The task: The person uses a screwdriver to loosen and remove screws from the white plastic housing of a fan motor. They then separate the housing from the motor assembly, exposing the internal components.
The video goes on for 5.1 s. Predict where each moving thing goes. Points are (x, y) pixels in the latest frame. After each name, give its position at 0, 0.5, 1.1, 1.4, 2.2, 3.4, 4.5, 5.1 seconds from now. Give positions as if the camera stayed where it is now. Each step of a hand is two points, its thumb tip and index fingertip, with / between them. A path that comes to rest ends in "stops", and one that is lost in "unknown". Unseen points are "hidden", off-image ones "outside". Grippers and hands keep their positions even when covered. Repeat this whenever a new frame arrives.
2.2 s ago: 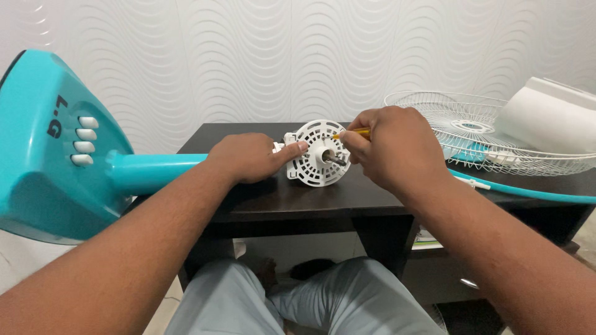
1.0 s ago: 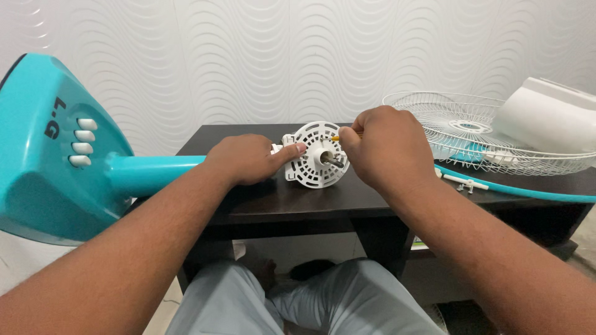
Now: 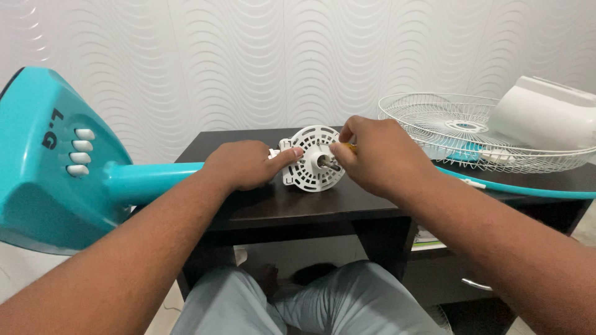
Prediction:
yellow-handled screwdriver: (350, 147) (336, 147) (387, 142) (518, 176) (491, 188) (470, 181) (487, 178) (368, 150)
left hand: (301, 151)/(262, 179) (301, 154)/(262, 178) (298, 152)/(259, 180) (296, 147)/(259, 173) (298, 138)/(276, 148) (298, 139)/(279, 147) (300, 138)/(280, 148) (302, 137)/(277, 151)
right hand: (334, 148)/(348, 142) (332, 147)/(335, 145) (389, 151)/(395, 151) (494, 175)/(500, 202) (483, 201)/(487, 190) (468, 195)/(476, 187) (458, 182)/(468, 182) (344, 155)/(343, 153)

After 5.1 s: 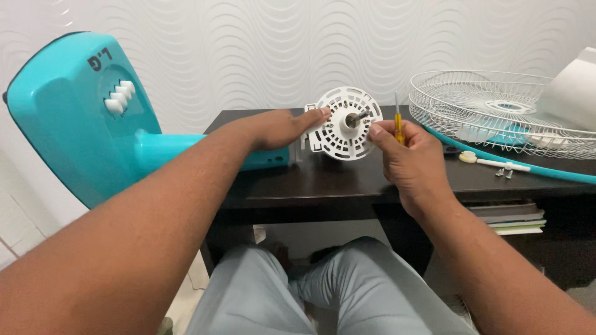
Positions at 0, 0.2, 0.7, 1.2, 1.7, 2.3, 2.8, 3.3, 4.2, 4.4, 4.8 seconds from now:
yellow-handled screwdriver: (399, 123) (395, 126) (379, 135) (370, 132) (366, 134) (367, 137) stops
left hand: (327, 112)/(300, 130) (326, 109)/(299, 131) (326, 110)/(299, 134) stops
right hand: (372, 128)/(370, 127) (368, 138)/(371, 135) (352, 150)/(357, 147) (348, 142)/(352, 138) (344, 146)/(351, 142) (351, 146)/(356, 142) (349, 144)/(358, 146) (348, 144)/(356, 145) (347, 146)/(358, 148) (349, 144)/(360, 145) (348, 148)/(357, 143)

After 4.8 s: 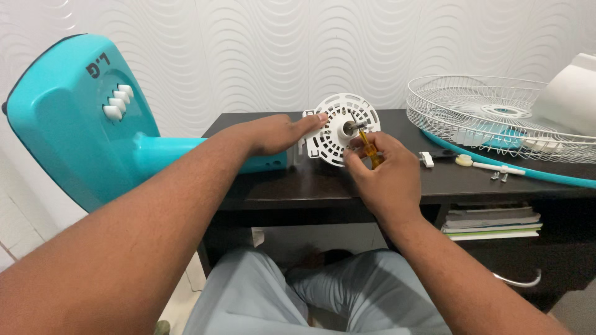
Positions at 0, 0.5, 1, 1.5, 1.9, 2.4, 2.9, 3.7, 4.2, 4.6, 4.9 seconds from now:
left hand: (326, 117)/(296, 141) (324, 117)/(298, 142) (325, 116)/(298, 142) (321, 114)/(301, 134) (321, 115)/(301, 137) (323, 114)/(305, 134) (323, 114)/(302, 135) (320, 114)/(305, 125) (320, 113)/(302, 128) stops
right hand: (347, 151)/(356, 146) (347, 148)/(356, 148) (346, 144)/(356, 143) (339, 140)/(356, 142) (345, 145)/(353, 138) (349, 146)/(356, 144) (344, 150)/(351, 143) (350, 150)/(354, 145) stops

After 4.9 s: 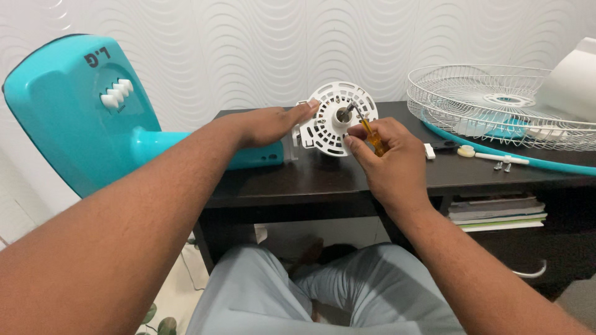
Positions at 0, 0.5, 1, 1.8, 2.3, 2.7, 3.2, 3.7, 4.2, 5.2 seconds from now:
right hand: (349, 141)/(354, 133) (346, 141)/(349, 132) (344, 139)/(353, 134) (339, 137)/(352, 138) (335, 139)/(351, 135) (336, 138)/(350, 134) (347, 141)/(352, 137) (346, 140)/(353, 136) (351, 140)/(355, 139) (345, 140)/(352, 141)

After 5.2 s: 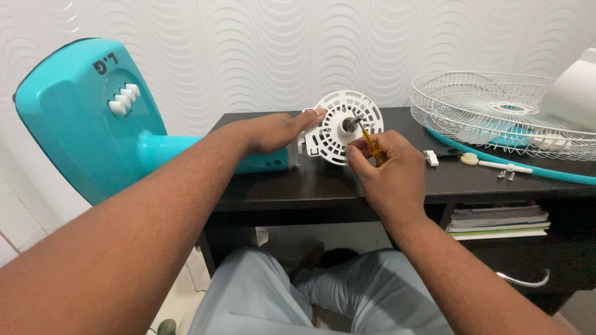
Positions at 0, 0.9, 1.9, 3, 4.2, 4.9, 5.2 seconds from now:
yellow-handled screwdriver: (368, 140) (370, 140) (366, 137) (365, 137) (366, 135) (364, 141) (355, 141)
teal fan body with white motor housing: (172, 151) (173, 152) (174, 153) (172, 152) (173, 150) (167, 169) (164, 168)
small metal screw: hidden hidden hidden hidden hidden (348, 147) (336, 148)
left hand: (323, 114)/(304, 138) (325, 114)/(303, 139) (325, 116)/(304, 144) (324, 113)/(308, 139) (325, 113)/(308, 137) (303, 123)/(293, 148) (298, 122)/(287, 156)
right hand: (349, 148)/(356, 149) (353, 148)/(358, 147) (350, 150)/(357, 148) (345, 143)/(357, 144) (346, 139)/(366, 150) (350, 149)/(353, 142) (339, 149)/(341, 143)

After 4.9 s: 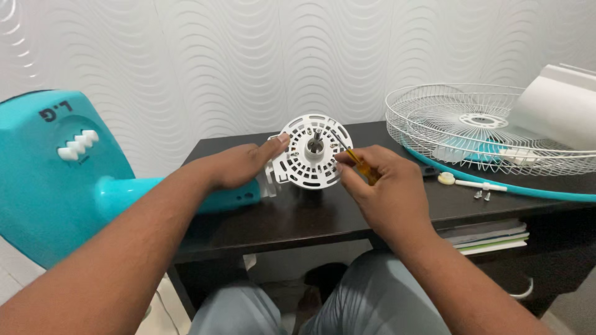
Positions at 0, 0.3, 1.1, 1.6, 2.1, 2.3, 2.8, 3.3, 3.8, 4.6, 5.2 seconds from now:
yellow-handled screwdriver: (355, 158) (345, 158) (346, 152) (347, 149) (354, 138) (352, 140) (351, 140) (351, 139) (355, 138) (353, 138) (365, 157)
teal fan body with white motor housing: (135, 195) (131, 195) (138, 181) (140, 178) (154, 167) (154, 167) (153, 168) (151, 168) (150, 169) (151, 170) (143, 177)
small metal screw: (337, 166) (324, 166) (320, 158) hidden hidden hidden hidden hidden hidden hidden (325, 154)
left hand: (288, 137)/(279, 162) (282, 136)/(273, 171) (283, 128)/(267, 181) (296, 128)/(268, 178) (303, 116)/(284, 156) (302, 119)/(280, 162) (300, 120)/(278, 164) (301, 119)/(282, 160) (302, 118)/(282, 151) (301, 120)/(282, 149) (299, 123)/(273, 152)
right hand: (339, 168)/(342, 159) (327, 168)/(329, 161) (324, 164)/(327, 162) (325, 161)/(331, 157) (332, 153)/(344, 148) (332, 154)/(344, 152) (330, 154)/(343, 154) (329, 152)/(342, 153) (331, 150)/(340, 148) (331, 146)/(343, 148) (362, 165)/(368, 154)

